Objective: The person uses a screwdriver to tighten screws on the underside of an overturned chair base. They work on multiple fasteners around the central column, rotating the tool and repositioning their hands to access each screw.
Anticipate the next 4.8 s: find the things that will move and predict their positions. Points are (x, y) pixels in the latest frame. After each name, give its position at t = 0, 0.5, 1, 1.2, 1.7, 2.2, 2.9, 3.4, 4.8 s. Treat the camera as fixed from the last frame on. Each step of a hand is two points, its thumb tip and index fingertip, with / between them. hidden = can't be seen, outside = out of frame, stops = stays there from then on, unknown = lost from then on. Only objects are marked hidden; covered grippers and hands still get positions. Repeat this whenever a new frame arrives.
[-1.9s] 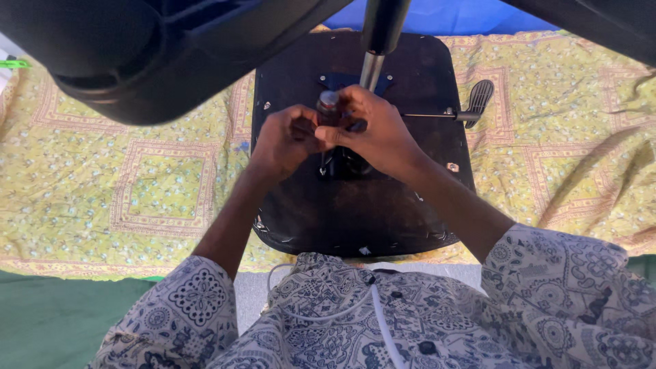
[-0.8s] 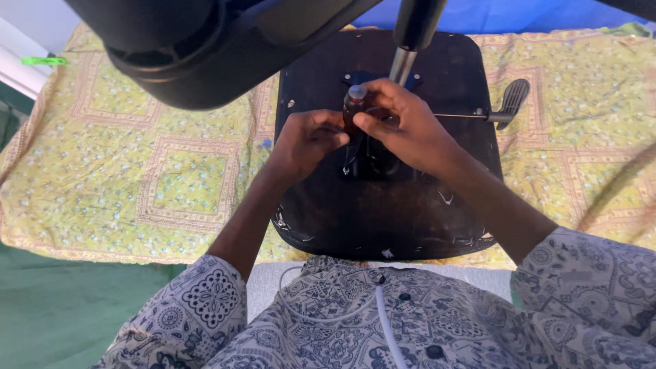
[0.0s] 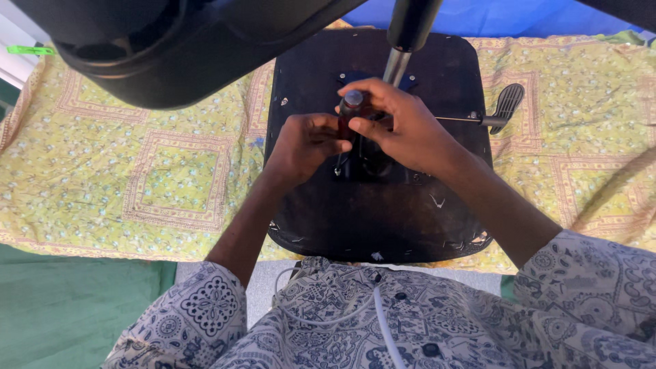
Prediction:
screwdriver with dark red handle: (347, 118) (349, 119) (347, 118) (347, 119) (363, 127) (391, 111) (438, 182) (439, 219) (456, 185)
small silver screw: (337, 171) (337, 171) (337, 171) (337, 171) (339, 177) (351, 181) (368, 188) (393, 204) hidden
left hand: (349, 147)/(351, 133) (351, 148)/(352, 125) (351, 151)/(344, 135) (349, 160)/(340, 140) (339, 177)/(338, 163) (347, 155)/(338, 163) (361, 187)/(359, 191) (393, 195)/(386, 212) (375, 200)/(365, 199)
right hand: (351, 124)/(343, 94) (349, 131)/(341, 101) (339, 136)/(349, 102) (338, 132)/(342, 103) (377, 130)/(361, 104) (406, 107)/(409, 84) (411, 170)/(419, 158) (404, 209)/(408, 214) (440, 184)/(455, 177)

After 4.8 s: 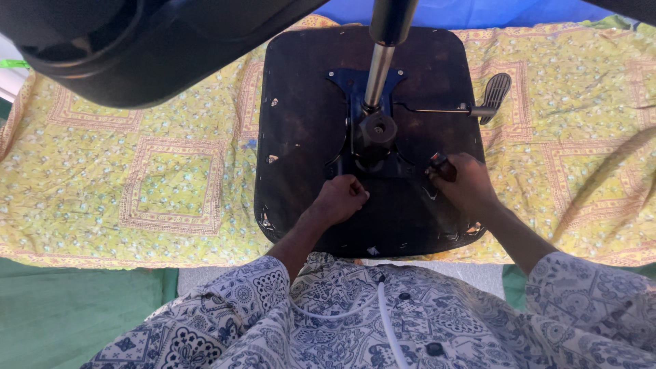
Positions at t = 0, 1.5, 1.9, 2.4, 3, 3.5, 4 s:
screwdriver with dark red handle: (447, 176) (459, 195) (462, 198) (469, 198) (518, 183) (548, 194) (544, 204)
left hand: (367, 195)/(358, 195) (367, 203)/(356, 197) (373, 200)/(359, 198) (380, 208)/(369, 203) (392, 212)/(386, 204) (398, 212)/(388, 208) (495, 221)/(499, 198)
right hand: (431, 176)/(445, 169) (416, 194)/(465, 156) (421, 195)/(470, 159) (456, 178)/(464, 175) (515, 178)/(536, 160) (543, 192)/(566, 178) (538, 202)/(565, 189)

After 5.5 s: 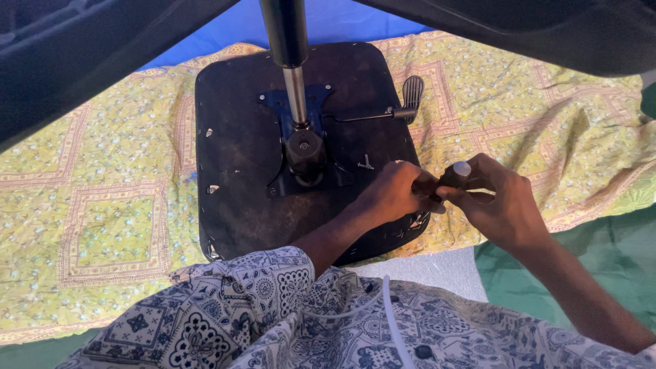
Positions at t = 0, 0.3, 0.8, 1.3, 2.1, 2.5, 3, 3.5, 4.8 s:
screwdriver with dark red handle: (443, 186) (447, 185) (457, 191) (454, 186) (460, 185) (453, 187) (450, 183) (457, 186) (459, 186)
left hand: (442, 211)/(436, 191) (426, 200)/(435, 185) (442, 209)/(451, 196) (442, 205)/(450, 189) (448, 209)/(448, 189) (443, 206)/(450, 188) (444, 203)/(450, 186) (449, 204)/(451, 187) (449, 202)/(453, 185)
right hand: (444, 191)/(460, 177) (455, 196)/(448, 181) (458, 205)/(463, 175) (462, 192)/(467, 173) (458, 191)/(469, 168) (461, 196)/(462, 162) (458, 194)/(461, 169) (460, 193)/(470, 171) (465, 192)/(477, 166)

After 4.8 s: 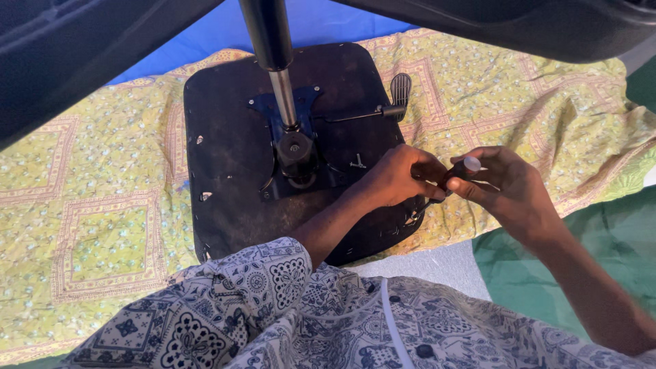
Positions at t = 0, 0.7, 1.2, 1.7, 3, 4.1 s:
right hand: (455, 186)/(466, 159) (458, 193)/(458, 162) (453, 192)/(446, 170) (450, 192)/(449, 169) (459, 182)/(460, 155) (455, 185)/(453, 166)

